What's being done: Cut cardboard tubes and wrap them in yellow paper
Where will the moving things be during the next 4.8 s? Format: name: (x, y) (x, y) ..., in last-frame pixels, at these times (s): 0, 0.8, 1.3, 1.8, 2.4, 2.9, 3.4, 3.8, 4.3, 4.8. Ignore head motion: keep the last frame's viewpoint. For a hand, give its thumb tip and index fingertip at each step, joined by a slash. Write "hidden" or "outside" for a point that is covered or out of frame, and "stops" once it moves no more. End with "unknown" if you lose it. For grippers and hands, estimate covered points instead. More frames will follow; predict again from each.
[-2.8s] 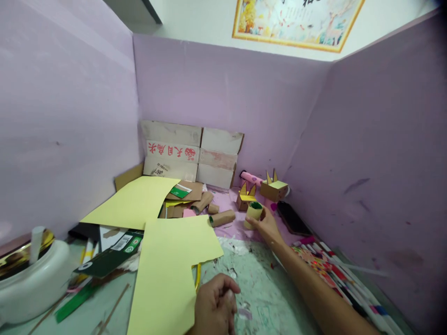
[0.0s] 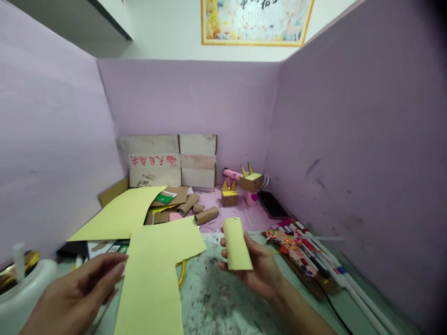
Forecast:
yellow paper-wrapped tube: (237, 244) (239, 246) (275, 224) (264, 229) (254, 231) (246, 238) (236, 244) (229, 255) (226, 260) (226, 262)
notched yellow paper sheet: (155, 265) (155, 265) (157, 283) (135, 207) (143, 233) stops
red and yellow handled scissors: (182, 272) (182, 272) (182, 272) (182, 272) (182, 272) (182, 255) (207, 261) (211, 270) stops
left hand: (115, 269)/(114, 263) (70, 328)/outside (133, 293)/(125, 308) (107, 217)/(107, 219) (159, 253)/(162, 248) (168, 276)/(177, 251) (204, 273)/(209, 253) (206, 289)/(209, 257) (201, 283)/(209, 253) (203, 284)/(211, 257)
right hand: (242, 229)/(228, 232) (242, 236)/(232, 232) (284, 215)/(266, 206) (271, 219)/(256, 214) (260, 221)/(249, 220) (250, 227)/(243, 226) (240, 237)/(234, 232) (233, 252)/(227, 236) (228, 258)/(222, 242) (226, 258)/(223, 243)

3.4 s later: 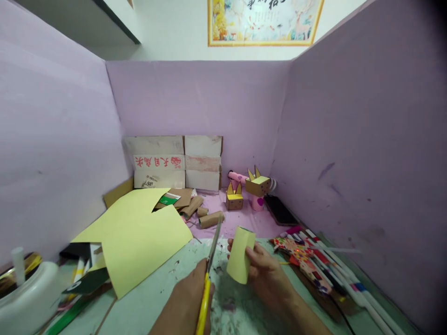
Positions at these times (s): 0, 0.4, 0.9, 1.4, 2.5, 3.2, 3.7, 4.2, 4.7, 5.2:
yellow paper-wrapped tube: (241, 255) (234, 268) (231, 272) (231, 274) (250, 245) (240, 253) (242, 276) (242, 273) (231, 221) (224, 227)
red and yellow handled scissors: (209, 272) (214, 281) (212, 282) (213, 283) (163, 276) stops
short brown cardboard tube: (211, 220) (211, 220) (211, 220) (211, 220) (216, 217) (214, 259) (224, 276) (223, 275) (215, 271) (244, 294)
left hand: (206, 285)/(211, 262) (208, 302)/(211, 266) (203, 295)/(212, 262) (205, 297)/(213, 266) (218, 218)/(216, 212) (220, 271)/(215, 263) (228, 300)/(228, 290) (231, 302)/(229, 285) (220, 278)/(215, 278) (181, 249)/(186, 245)
right hand: (245, 247)/(238, 240) (238, 265)/(231, 245) (232, 270)/(226, 251) (230, 270)/(227, 252) (247, 242)/(251, 230) (240, 263)/(238, 239) (238, 300)/(233, 273) (237, 302)/(234, 274) (226, 220)/(229, 216) (227, 275)/(227, 266)

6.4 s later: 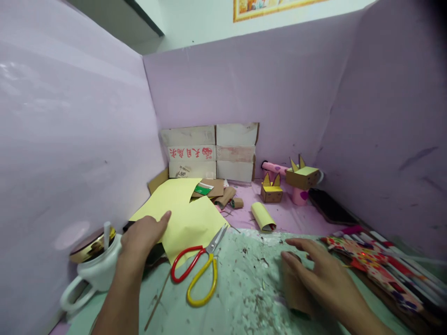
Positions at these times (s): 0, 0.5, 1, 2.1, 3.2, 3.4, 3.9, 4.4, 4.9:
notched yellow paper sheet: (187, 223) (187, 222) hidden (233, 213) (229, 240) stops
short brown cardboard tube: (296, 284) (285, 212) hidden (290, 217) stops
long brown cardboard tube: (226, 197) (226, 197) (226, 197) (288, 279) (290, 292) (302, 328) (297, 307) (307, 329) (287, 298)
left hand: (168, 212)/(156, 230) (166, 218)/(156, 207) unknown
right hand: (287, 255)/(287, 244) (286, 219)/(285, 204) (230, 186)/(231, 183) (308, 259)/(310, 263) (316, 280)/(305, 253) (321, 311)/(306, 258) outside/(333, 330) outside (295, 318)/(304, 328)

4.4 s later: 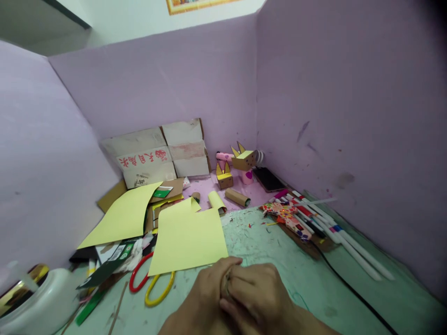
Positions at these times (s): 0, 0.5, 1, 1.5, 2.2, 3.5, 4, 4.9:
long brown cardboard tube: (228, 286) (217, 268) (200, 266) (215, 263) (224, 274) (216, 246) (217, 251) (226, 254)
right hand: (229, 296)/(238, 314) (208, 282)/(216, 287) (202, 283)/(207, 239) (216, 275)/(209, 250) (213, 242)/(216, 239) (217, 253)/(225, 259) (218, 246)/(213, 249) (219, 261)/(221, 256)

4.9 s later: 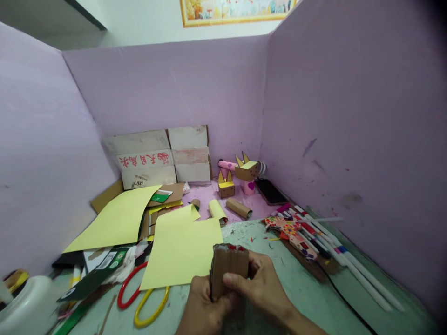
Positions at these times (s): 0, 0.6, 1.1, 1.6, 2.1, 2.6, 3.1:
notched yellow paper sheet: (180, 247) (180, 247) (180, 247) (180, 247) (192, 250) (169, 198) (157, 208)
long brown cardboard tube: (229, 271) (223, 291) (239, 265) (219, 261) (156, 229) (67, 239) (55, 243)
left hand: (244, 288)/(231, 306) (219, 286)/(215, 302) (236, 316)/(223, 253) (209, 288)/(206, 250) (153, 240)/(156, 234) (85, 252)/(80, 246) (72, 256)/(64, 251)
right hand: (224, 280)/(226, 273) (216, 301)/(236, 304) (234, 260)/(225, 242) (245, 254)/(225, 235) (228, 242)/(207, 234) (202, 190)/(200, 197) (219, 210)/(203, 208)

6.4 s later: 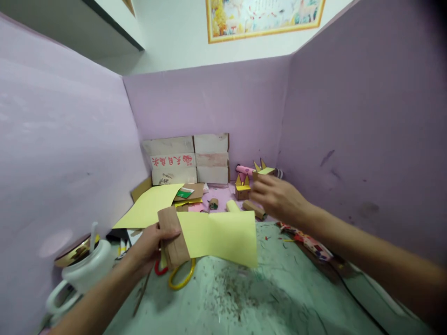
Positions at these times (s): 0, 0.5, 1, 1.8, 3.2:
notched yellow paper sheet: (217, 234) (227, 272) (228, 248) (247, 241) (247, 241)
long brown cardboard tube: (173, 238) hidden hidden (242, 302) (247, 270)
right hand: (256, 197)/(251, 204) (232, 231)/(237, 224) (237, 217)/(230, 207) (256, 327)/(243, 291) (255, 280)/(253, 264)

